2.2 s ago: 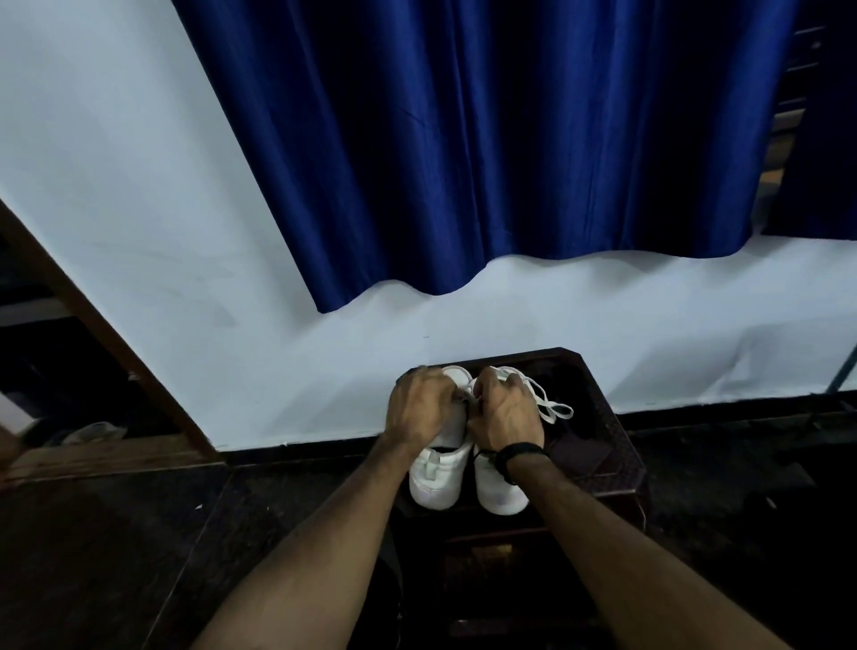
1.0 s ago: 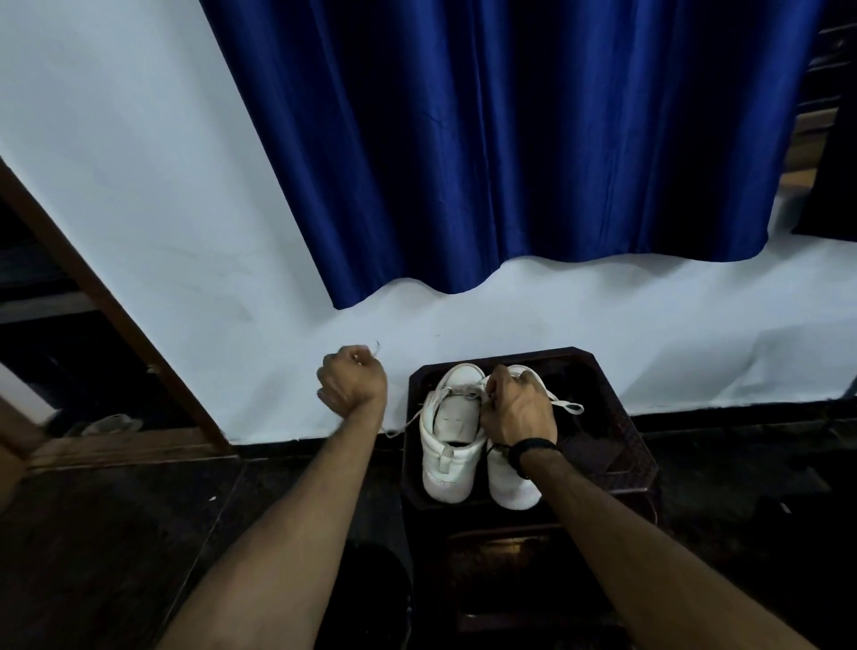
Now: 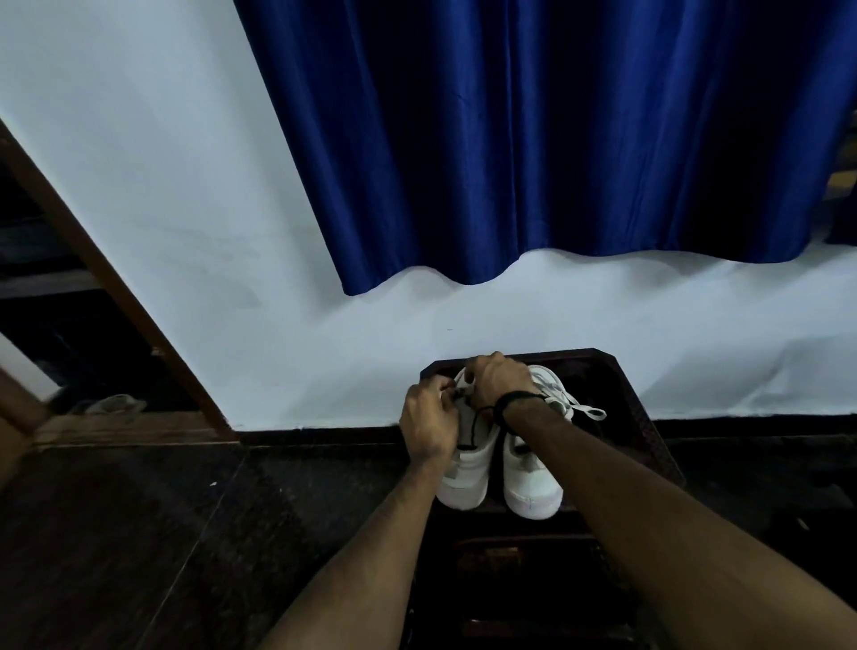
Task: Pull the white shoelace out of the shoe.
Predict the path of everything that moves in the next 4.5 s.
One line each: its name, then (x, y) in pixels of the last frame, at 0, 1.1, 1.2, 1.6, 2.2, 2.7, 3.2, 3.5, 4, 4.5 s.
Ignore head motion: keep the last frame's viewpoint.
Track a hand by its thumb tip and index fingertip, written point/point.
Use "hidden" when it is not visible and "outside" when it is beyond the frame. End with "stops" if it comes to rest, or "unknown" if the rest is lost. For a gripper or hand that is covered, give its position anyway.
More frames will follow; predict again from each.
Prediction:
white shoelace: (462, 389) (501, 343) (506, 386) (461, 387) (524, 302) (487, 329) (484, 382) (486, 326) (506, 421) (495, 400)
right hand: (472, 386)/(473, 368) (522, 315)/(522, 324) (523, 360)/(534, 362) (474, 382)/(464, 363) (554, 269)/(554, 268) (498, 309)/(496, 329) (479, 373)/(492, 363) (491, 314)/(485, 323) (492, 401)/(509, 406) (497, 358)/(489, 365)

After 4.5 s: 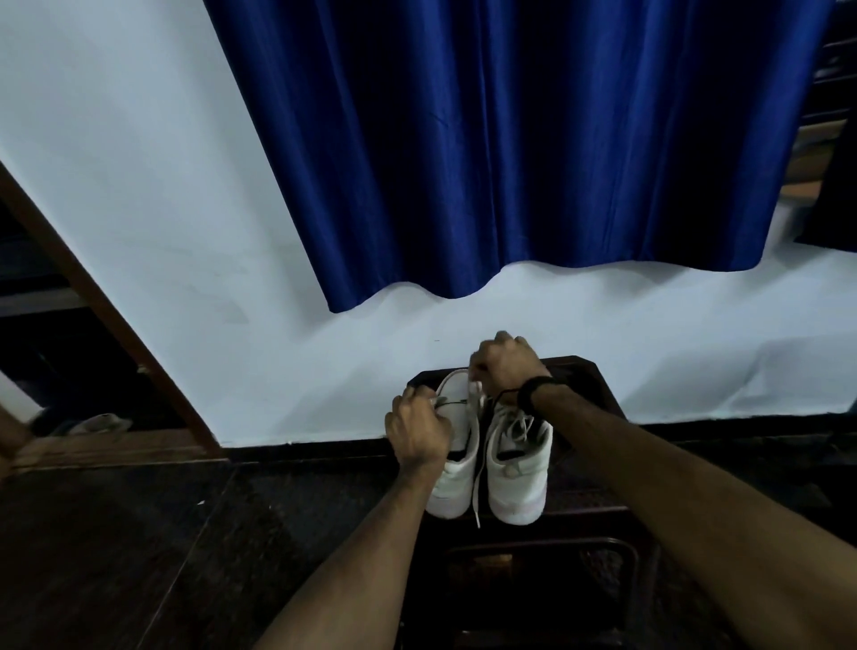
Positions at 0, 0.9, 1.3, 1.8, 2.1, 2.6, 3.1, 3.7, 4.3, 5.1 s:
white shoelace: (478, 409) (477, 355) (482, 321) (490, 284) (483, 366) (492, 331) (513, 230) (443, 333) (272, 538) (332, 643)
left hand: (429, 419)/(436, 400) (462, 328)/(477, 344) (491, 412)/(464, 391) (478, 383)/(478, 389) (482, 360)/(492, 356) (483, 410)/(469, 387) (476, 411)/(465, 389) (451, 372)/(483, 370) (282, 474)/(290, 481) (330, 592)/(307, 611)
right hand: (479, 367)/(472, 374) (476, 382)/(473, 354) (487, 299)/(470, 310) (474, 249)/(466, 261) (485, 385)/(489, 365) (504, 326)/(481, 326) (495, 209)/(502, 210) (436, 324)/(428, 328) (275, 516)/(264, 473) (350, 638)/(344, 624)

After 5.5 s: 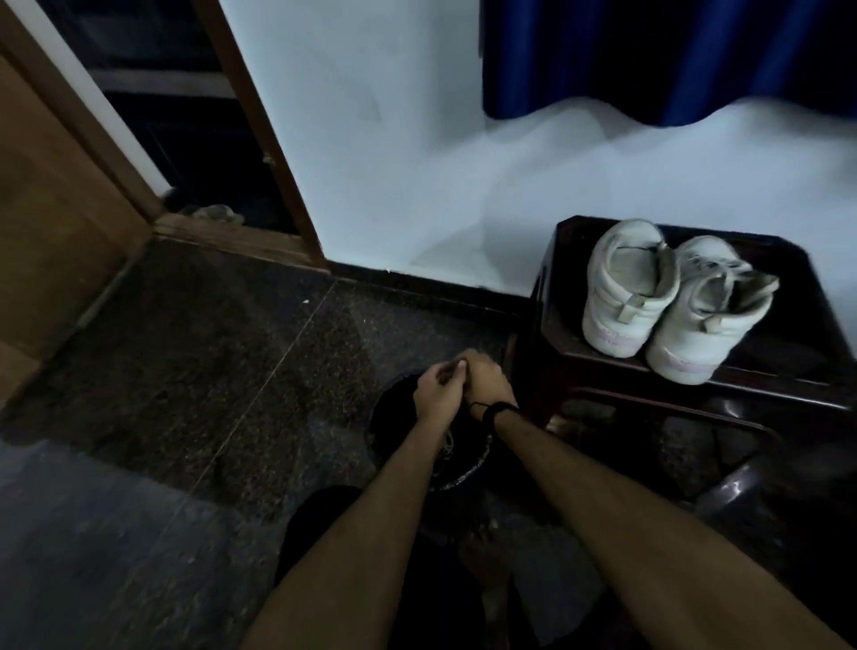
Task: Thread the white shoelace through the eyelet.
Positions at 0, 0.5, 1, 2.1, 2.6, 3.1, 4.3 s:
white shoelace: (712, 267) (712, 267) (719, 274) (681, 267) (678, 270) (659, 251) (681, 269)
left hand: (460, 363)/(457, 369) (639, 252)/(625, 295) (823, 299)/(779, 325) (726, 240)/(734, 244) (720, 266)/(725, 263) (702, 192)/(708, 214) (740, 260)/(725, 266)
right hand: (459, 374)/(455, 366) (644, 233)/(639, 196) outside (754, 288)/(765, 282) (752, 296)/(758, 298) (726, 282)/(732, 288) (763, 287)/(762, 276)

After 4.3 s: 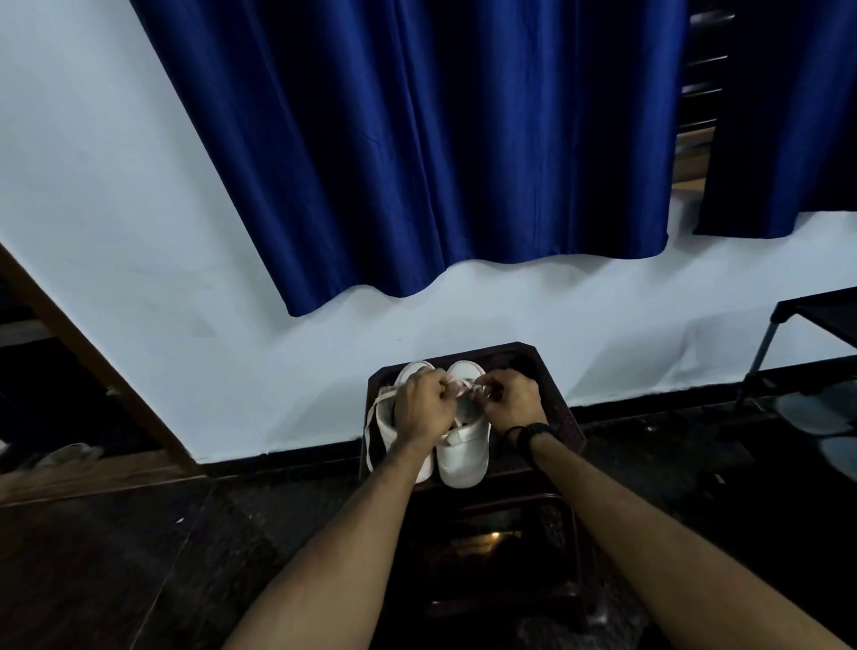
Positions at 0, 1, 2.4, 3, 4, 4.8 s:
white shoelace: (458, 387) (466, 387) (478, 385) (496, 387) (473, 385) (442, 384)
left hand: (455, 383)/(452, 389) (443, 387)/(441, 394) (440, 391)/(441, 393) (449, 390)/(444, 388) (467, 385)/(468, 392) (405, 367)/(403, 370)
right hand: (479, 395)/(477, 388) (468, 386)/(491, 397) (501, 376)/(484, 372) (531, 393)/(554, 374) (480, 393)/(496, 398) (493, 402)/(500, 404)

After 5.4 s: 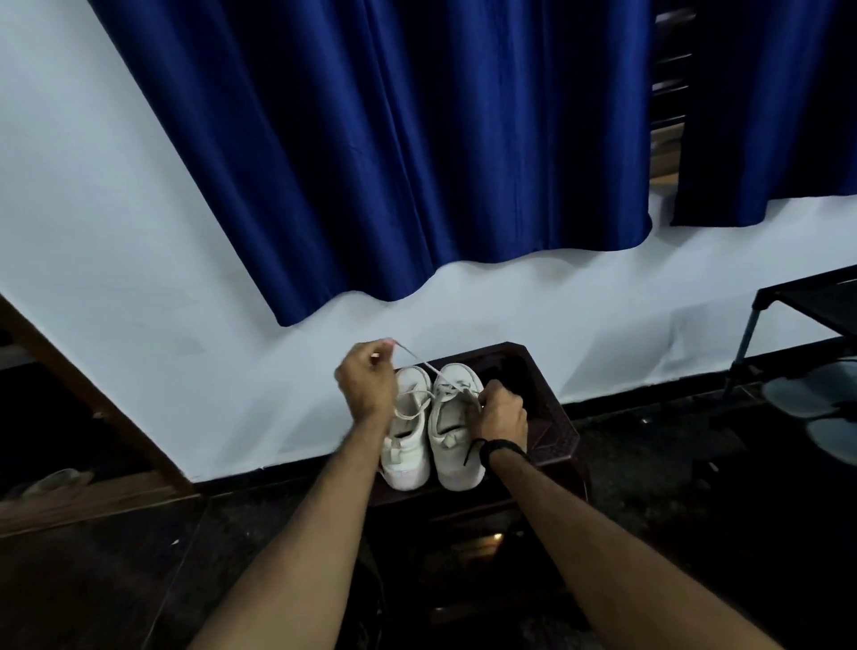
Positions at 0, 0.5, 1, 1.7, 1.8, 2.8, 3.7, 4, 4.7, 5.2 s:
white shoelace: (426, 367) (448, 389) (428, 394) (465, 384) (453, 388) (437, 392) (471, 384) (471, 387) (439, 388) (454, 387)
left hand: (388, 345)/(391, 343) (441, 389)/(437, 368) (384, 374)/(375, 371) (437, 413)/(438, 403) (439, 416)/(437, 408) (438, 422)/(435, 416) (448, 387)/(445, 390) (460, 391)/(460, 389) (409, 375)/(405, 388) (445, 372)/(443, 381)
right hand: (472, 401)/(483, 401) (471, 400)/(483, 401) (473, 396)/(486, 398) (496, 378)/(495, 371) (481, 378)/(475, 362) (441, 401)/(452, 396) (473, 400)/(481, 385) (475, 400)/(482, 384) (472, 403)/(483, 391) (472, 401)/(482, 392)

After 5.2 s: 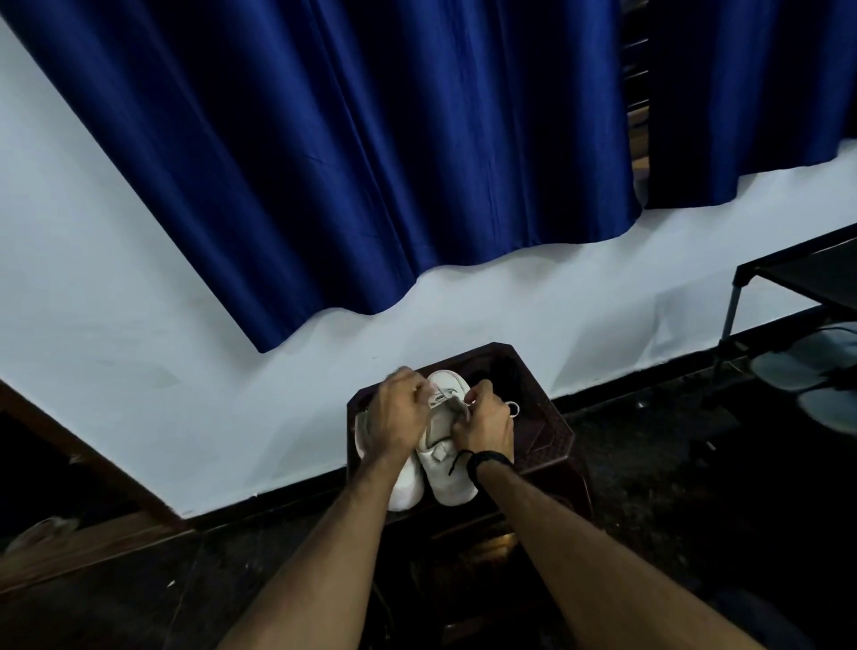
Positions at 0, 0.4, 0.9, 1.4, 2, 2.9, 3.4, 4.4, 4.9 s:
white shoelace: (441, 397) (415, 402) (427, 386) (431, 399) (434, 399) (359, 451) (443, 398) (514, 400) (520, 401)
left hand: (430, 382)/(429, 392) (360, 394)/(333, 371) (403, 381)/(411, 389) (419, 402)/(406, 403) (419, 419)/(419, 413) (414, 422)/(415, 414) (416, 417)/(416, 416) (447, 405)/(443, 404) (451, 400)/(450, 394)
right hand: (461, 410)/(470, 399) (460, 413)/(468, 401) (461, 413)/(471, 404) (449, 399)/(440, 380) (465, 379)/(460, 365) (424, 408)/(432, 402) (475, 375)/(471, 346) (460, 409)/(466, 393) (459, 407)/(470, 391)

